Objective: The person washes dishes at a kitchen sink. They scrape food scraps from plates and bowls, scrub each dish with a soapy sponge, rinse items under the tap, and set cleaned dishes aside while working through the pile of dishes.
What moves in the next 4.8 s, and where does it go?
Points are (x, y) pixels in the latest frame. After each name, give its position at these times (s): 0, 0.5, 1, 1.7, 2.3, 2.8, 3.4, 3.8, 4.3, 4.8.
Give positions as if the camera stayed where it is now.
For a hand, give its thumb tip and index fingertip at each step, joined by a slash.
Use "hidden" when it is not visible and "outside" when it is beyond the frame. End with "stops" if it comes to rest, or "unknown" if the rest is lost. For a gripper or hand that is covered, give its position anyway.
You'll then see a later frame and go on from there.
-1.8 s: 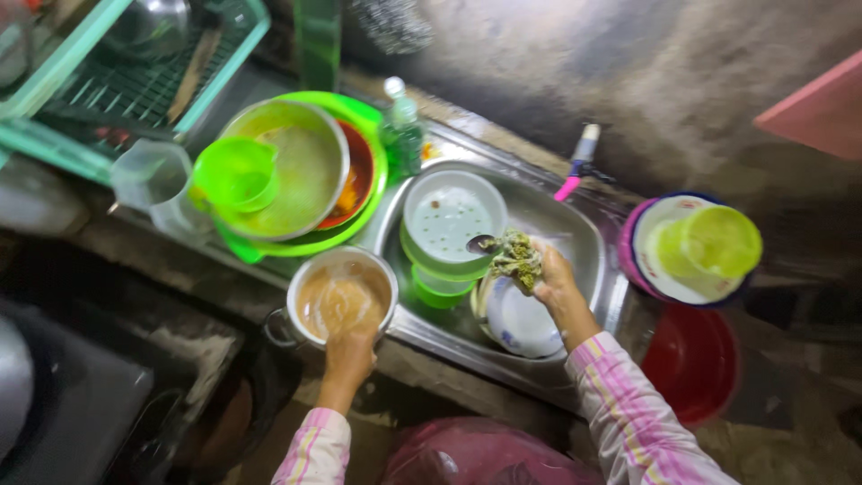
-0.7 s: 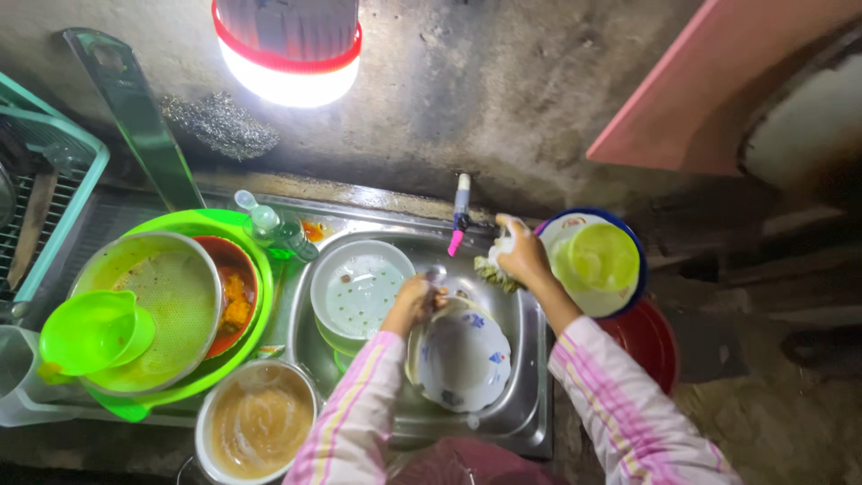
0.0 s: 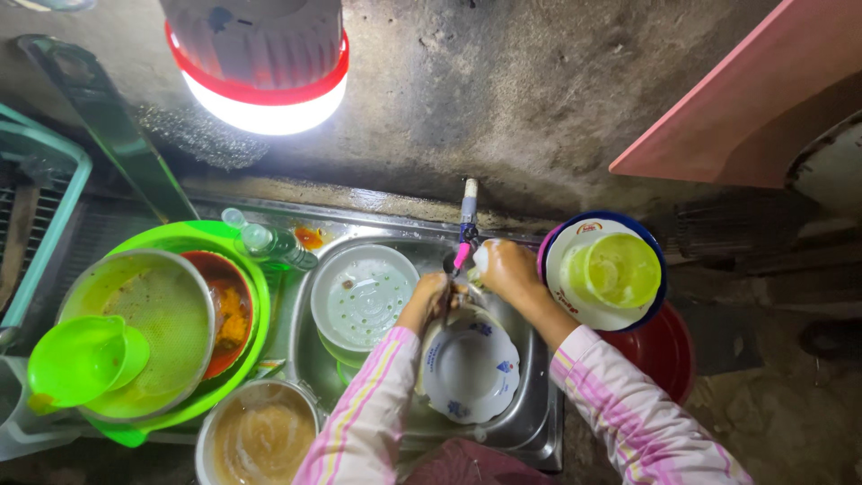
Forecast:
soapy yellow-green sponge: (482, 261) (460, 324) (457, 326) (410, 400) (462, 360) (478, 363) (474, 355) (470, 336) (400, 369) (397, 371)
metal spoon: (447, 280) hidden hidden (372, 348) (317, 398) (268, 441) stops
white perforated plastic strainer bowl: (365, 298) (365, 298) (365, 298) (365, 298) (365, 298) (368, 298) (380, 253) (372, 282) (409, 323) (446, 322)
left hand: (456, 267)/(464, 272) (450, 332)/(456, 345) (456, 356)/(465, 372) (377, 332)/(381, 328) (292, 391)/(267, 388) (353, 329)/(333, 325) (388, 293)/(412, 273) (362, 297)/(328, 270) (349, 338)/(348, 318) (374, 329)/(373, 317)
right hand: (479, 258)/(486, 256) (447, 328)/(443, 322) (471, 298)/(456, 303) (404, 393)/(404, 396) (472, 333)/(458, 333) (494, 329)/(471, 335) (492, 323)/(468, 327) (498, 302)/(468, 310) (400, 384)/(393, 363) (392, 359)/(392, 326)

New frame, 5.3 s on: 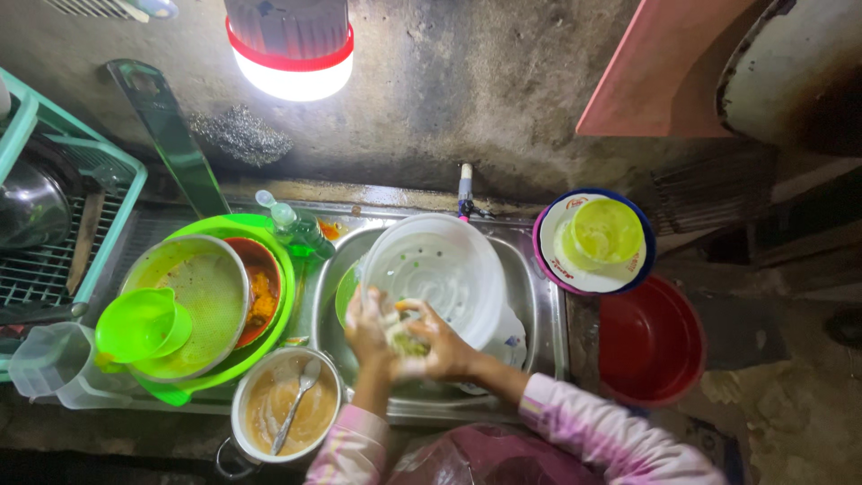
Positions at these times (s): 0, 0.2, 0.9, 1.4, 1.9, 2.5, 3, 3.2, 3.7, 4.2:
soapy yellow-green sponge: (405, 335) (449, 342) (424, 340) (464, 317) (476, 242) (456, 264) (446, 324) (511, 289) (428, 333) (438, 316)
white perforated plastic strainer bowl: (432, 284) (421, 295) (433, 278) (419, 285) (450, 305) (442, 314) (422, 277) (430, 292) (439, 305) (427, 307)
left hand: (376, 293)/(369, 282) (359, 287)/(357, 265) (393, 300)/(372, 279) (378, 308)/(355, 282) (430, 301)/(434, 309) (437, 303)/(443, 312) (356, 278)/(376, 268) (368, 293)/(366, 269) (388, 299)/(388, 277) (377, 294)/(384, 284)
right hand: (408, 368)/(403, 340) (448, 361)/(438, 352) (430, 355)/(426, 339) (465, 338)/(450, 325) (477, 273)/(475, 245) (449, 286)/(436, 271) (447, 347)/(446, 324) (491, 297)/(504, 269) (422, 366)/(409, 343) (437, 344)/(426, 328)

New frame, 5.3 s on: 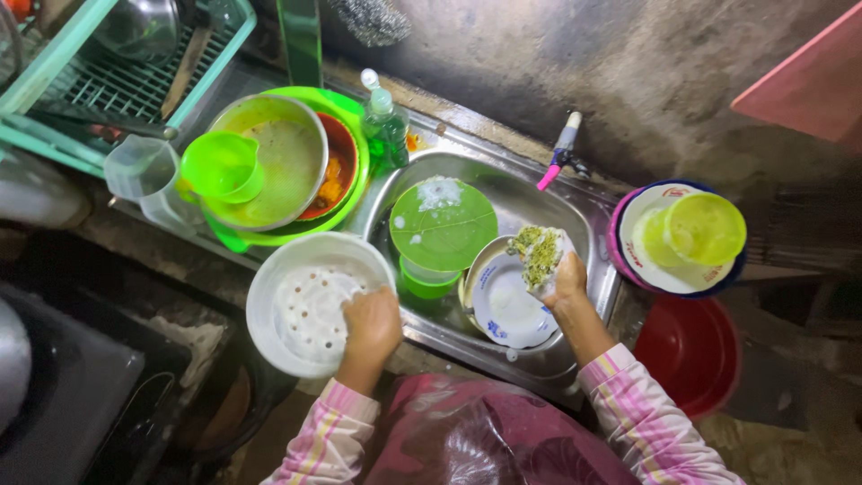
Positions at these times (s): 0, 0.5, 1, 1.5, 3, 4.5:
soapy yellow-green sponge: (537, 256) (559, 266) (557, 268) (507, 249) (537, 245) (531, 250)
green plastic plate: (443, 225) (448, 216) (456, 195) (513, 206) (515, 234) (491, 225)
left hand: (395, 312)/(387, 304) (449, 248)/(438, 248) (442, 207)/(427, 211) (452, 240)/(450, 221) (447, 242)/(438, 211) (439, 252)/(412, 214)
right hand: (562, 232)/(539, 229) (581, 248)/(560, 241) (576, 246)/(553, 244) (497, 261)/(489, 242) (518, 260)/(513, 240) (501, 258)/(508, 227)

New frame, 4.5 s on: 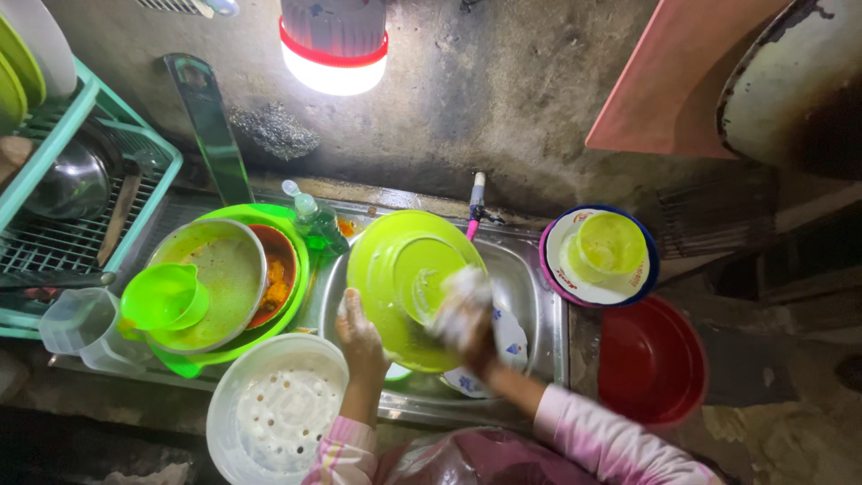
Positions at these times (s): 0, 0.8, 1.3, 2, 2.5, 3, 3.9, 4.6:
soapy yellow-green sponge: (461, 302) (456, 277) (589, 386) (602, 451) (585, 427) (577, 397) (453, 313) (492, 307)
green plastic plate: (416, 290) (436, 304) (517, 350) (541, 393) (550, 393) (562, 390) stops
white bowl with blue flowers: (485, 352) (485, 352) (485, 352) (479, 343) (474, 331) (458, 317) (497, 325) (448, 328)
left hand: (387, 324)/(352, 296) (427, 320)/(431, 326) (479, 379)/(475, 358) (463, 353)/(450, 356) (454, 333)/(446, 332) (429, 338)/(426, 316) (429, 319)/(446, 307) (416, 314)/(421, 314)
right hand: (437, 316)/(435, 286) (437, 298)/(439, 278) (578, 369)/(578, 366) (585, 443)/(600, 433) (565, 431)/(563, 414) (564, 392)/(570, 388) (445, 354)/(436, 314) (482, 317)/(488, 281)

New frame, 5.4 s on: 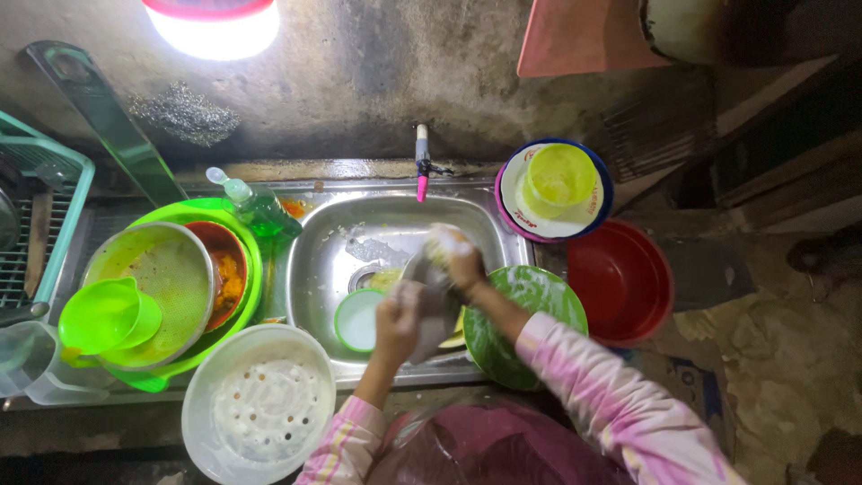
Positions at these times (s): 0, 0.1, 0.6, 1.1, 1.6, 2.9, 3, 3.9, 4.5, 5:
soapy yellow-green sponge: (448, 248) (471, 254) (573, 341) (597, 334) (551, 335) (548, 318) (531, 293) (428, 285) (411, 312) (456, 215)
white bowl with blue flowers: (428, 302) (438, 284) (524, 323) (565, 333) (553, 327) stops
cream shell-shaped dish: (431, 288) (431, 288) (431, 288) (431, 288) (431, 288) (421, 272) (423, 278) (411, 265) (428, 277) (408, 277)
left hand: (414, 292)/(421, 297) (448, 314)/(450, 312) (466, 313)/(452, 300) (515, 340)/(496, 325) (459, 308)/(432, 296) (404, 284)/(396, 252) (389, 285)/(383, 260) (348, 272)/(372, 257) (351, 257)/(392, 251) (342, 279)/(365, 266)
right hand: (429, 249)/(428, 231) (449, 256)/(449, 241) (553, 336)/(554, 317) (583, 342)/(598, 320) (560, 352)/(552, 320) (548, 332)/(548, 305) (516, 302)/(530, 280) (430, 314)/(409, 297) (421, 333)/(406, 313) (437, 220)/(444, 200)

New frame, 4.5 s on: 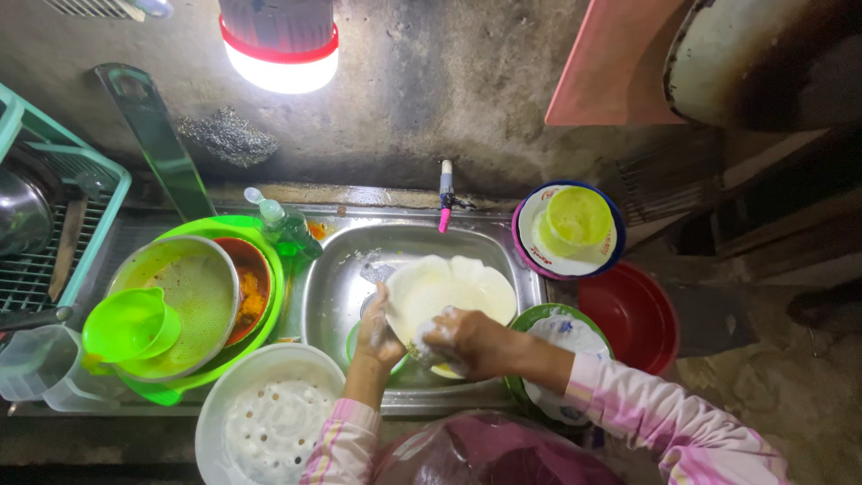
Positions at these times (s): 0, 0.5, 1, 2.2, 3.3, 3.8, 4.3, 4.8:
soapy yellow-green sponge: (434, 339) (481, 248) (452, 272) (562, 310) (538, 402) (472, 324) (433, 297) (440, 316)
cream shell-shaped dish: (448, 306) (429, 305) (414, 290) (517, 331) (561, 362) stops
small green cup with white interior: (360, 345) (360, 345) (360, 345) (360, 345) (378, 341) (418, 323) (413, 312) (441, 301)
left hand: (377, 282)/(416, 278) (367, 302)/(389, 291) (386, 315)/(362, 287) (441, 306)/(450, 310) (395, 362)/(394, 366) (391, 304)/(408, 306) (401, 296)/(415, 294) (401, 294)/(419, 292)
right hand: (442, 361)/(428, 341) (463, 252)/(470, 233) (416, 275)/(421, 242) (548, 339)/(545, 316) (526, 409)/(538, 384) (462, 327)/(461, 311) (414, 313)/(413, 291) (426, 340)/(420, 328)

